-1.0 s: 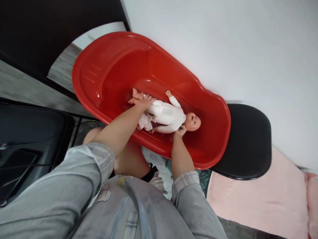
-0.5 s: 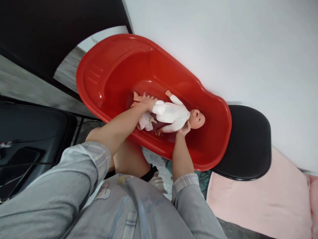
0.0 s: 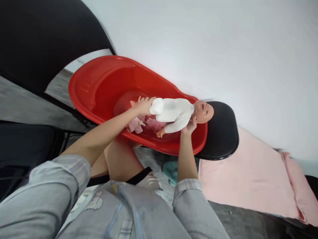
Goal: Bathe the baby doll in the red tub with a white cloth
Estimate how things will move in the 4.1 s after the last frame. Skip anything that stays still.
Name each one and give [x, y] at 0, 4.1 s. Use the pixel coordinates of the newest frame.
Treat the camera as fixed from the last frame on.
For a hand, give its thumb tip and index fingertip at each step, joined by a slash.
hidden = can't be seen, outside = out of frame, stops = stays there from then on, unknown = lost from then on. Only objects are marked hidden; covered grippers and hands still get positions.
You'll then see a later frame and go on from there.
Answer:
baby doll in white: [174, 111] [242, 188]
left hand: [153, 115]/[156, 97] [171, 155]/[170, 152]
right hand: [194, 116]/[194, 108] [178, 146]/[175, 151]

